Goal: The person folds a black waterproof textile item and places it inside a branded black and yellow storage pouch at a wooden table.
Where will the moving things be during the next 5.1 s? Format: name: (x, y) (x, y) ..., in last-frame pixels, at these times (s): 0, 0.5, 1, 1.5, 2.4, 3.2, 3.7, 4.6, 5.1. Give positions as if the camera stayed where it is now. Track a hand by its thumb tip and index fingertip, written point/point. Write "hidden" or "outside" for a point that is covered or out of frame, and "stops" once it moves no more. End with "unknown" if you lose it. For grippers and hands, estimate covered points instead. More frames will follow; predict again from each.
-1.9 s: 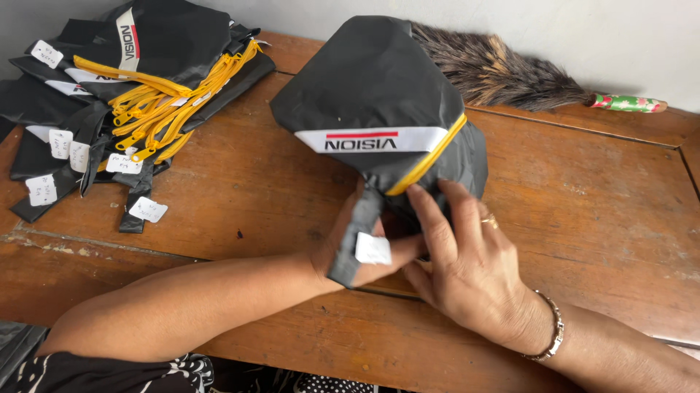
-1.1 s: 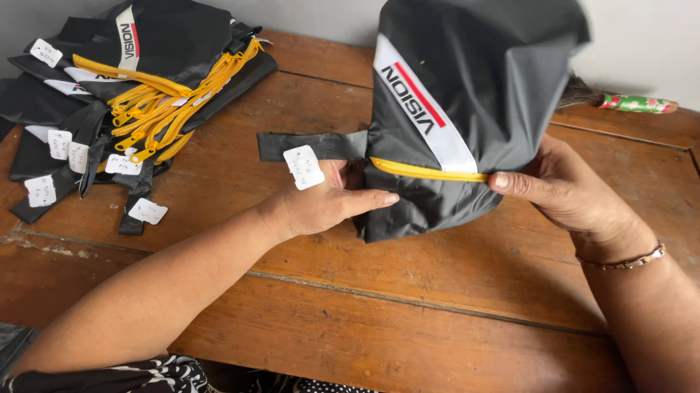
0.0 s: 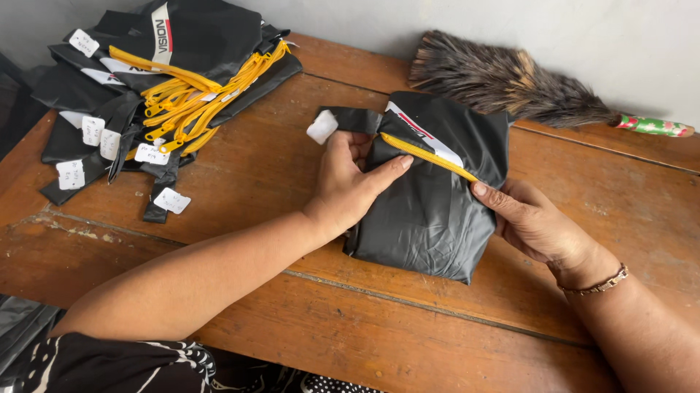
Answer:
black VISION pouch with yellow zipper: (451, 129) (442, 130) (441, 126) (441, 119) (488, 95) (501, 102) (466, 84) (453, 85) (458, 85)
folded black waterproof textile: (421, 218) (411, 214) (422, 208) (437, 208) (443, 215) (443, 226) (446, 210) (438, 224) (461, 225)
left hand: (407, 161)/(377, 140) (406, 156)/(378, 152) (402, 161)/(384, 154) (399, 160)/(380, 157) (423, 222)/(414, 144) (423, 209)/(417, 158) (426, 224)/(433, 168) (431, 191)/(428, 173) (426, 197)/(432, 177)
right hand: (476, 190)/(462, 205) (450, 215)/(441, 191) (449, 205)/(450, 180) (463, 188)/(473, 161) (479, 212)/(476, 192) (488, 218)/(480, 191) (497, 166)/(479, 167) (489, 220)/(480, 164) (483, 233)/(526, 203)

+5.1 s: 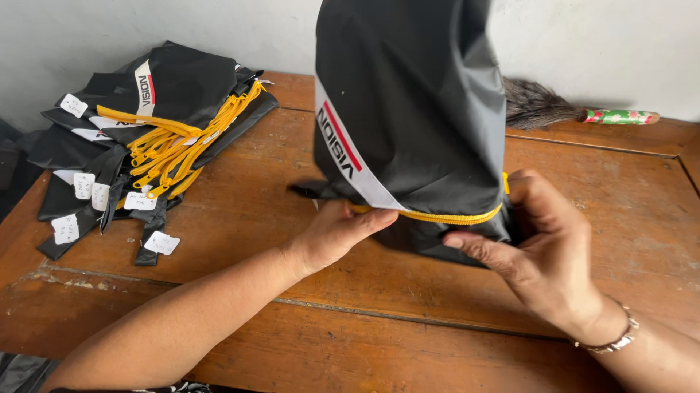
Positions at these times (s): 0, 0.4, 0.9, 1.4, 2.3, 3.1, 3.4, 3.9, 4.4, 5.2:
black VISION pouch with yellow zipper: (410, 107) (397, 145) (365, 156) (378, 140) (383, 107) (386, 98) (397, 98) (393, 94) (398, 90) (396, 105)
folded black waterproof textile: (432, 236) (491, 180) (434, 230) (415, 229) (393, 228) (400, 225) (400, 224) (398, 218) (409, 214) (408, 222)
left hand: (395, 213)/(403, 193) (385, 213)/(375, 216) (387, 224)/(377, 220) (396, 221)/(357, 200) (386, 205)/(341, 145) (392, 196)/(370, 157) (389, 218)/(349, 162) (393, 208)/(326, 153) (388, 216)/(336, 169) (381, 203)/(341, 206)
right hand: (452, 242)/(488, 208) (471, 211)/(471, 231) (436, 224)/(451, 197) (445, 207)/(455, 176) (430, 230)/(442, 231) (436, 221)/(468, 152) (435, 214)/(443, 154) (424, 210)/(440, 167) (432, 206)/(443, 162) (432, 202)/(448, 180)

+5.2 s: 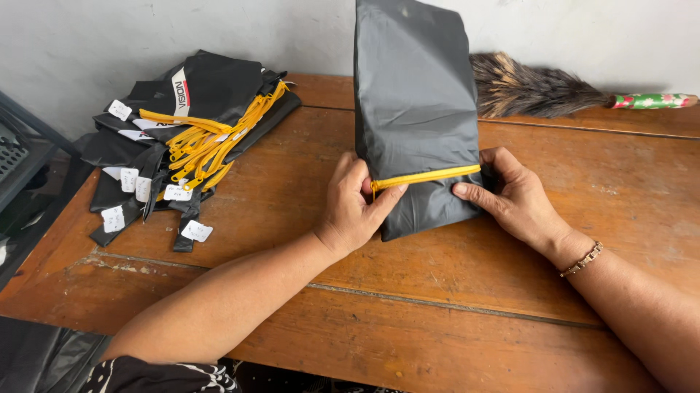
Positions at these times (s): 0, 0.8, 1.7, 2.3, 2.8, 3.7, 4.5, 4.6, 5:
black VISION pouch with yellow zipper: (416, 93) (425, 84) (410, 100) (416, 103) (423, 101) (423, 109) (417, 112) (414, 113) (405, 130)
folded black waterproof textile: (429, 207) (434, 192) (428, 200) (425, 204) (439, 172) (442, 187) (442, 183) (438, 182) (428, 203)
left hand: (402, 187)/(363, 191) (413, 221)/(379, 161) (411, 196)/(370, 160) (405, 177)/(370, 168) (405, 186)/(382, 148) (399, 189)/(400, 165) (411, 200)/(390, 178) (410, 211)/(398, 172) (427, 225)/(407, 179)
right hand: (453, 188)/(469, 167) (445, 216)/(484, 151) (442, 212)/(475, 160) (446, 192)/(465, 179) (456, 196)/(479, 144) (454, 203)/(486, 161) (447, 212)/(476, 156) (448, 209)/(468, 152) (443, 223)/(457, 158)

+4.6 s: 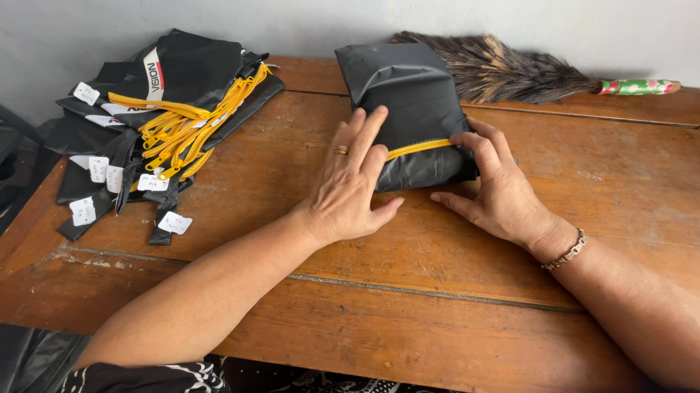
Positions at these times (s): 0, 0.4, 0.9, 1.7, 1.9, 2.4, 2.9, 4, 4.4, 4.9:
black VISION pouch with yellow zipper: (401, 98) (392, 116) (385, 124) (394, 129) (391, 129) (395, 130) (391, 131) (381, 141) (387, 145) (389, 155)
folded black waterproof textile: (427, 169) (416, 192) (372, 194) (360, 189) (362, 193) (364, 196) (365, 199) (378, 207) (390, 216) (397, 221)
left hand: (398, 200)/(385, 159) (415, 214)/(394, 166) (426, 230)/(433, 163) (414, 211)/(413, 177) (427, 215)/(414, 177) (423, 214)/(413, 181) (423, 217)/(413, 186) (348, 225)/(333, 162) (354, 224)/(345, 192) (363, 235)/(347, 223)
right hand: (436, 198)/(456, 139) (432, 211)/(446, 145) (437, 213)/(436, 170) (447, 219)/(443, 228) (448, 205)/(454, 201) (427, 216)/(438, 207) (426, 210)/(439, 205) (407, 234)/(402, 171) (418, 219)/(418, 189) (429, 215)/(445, 201)

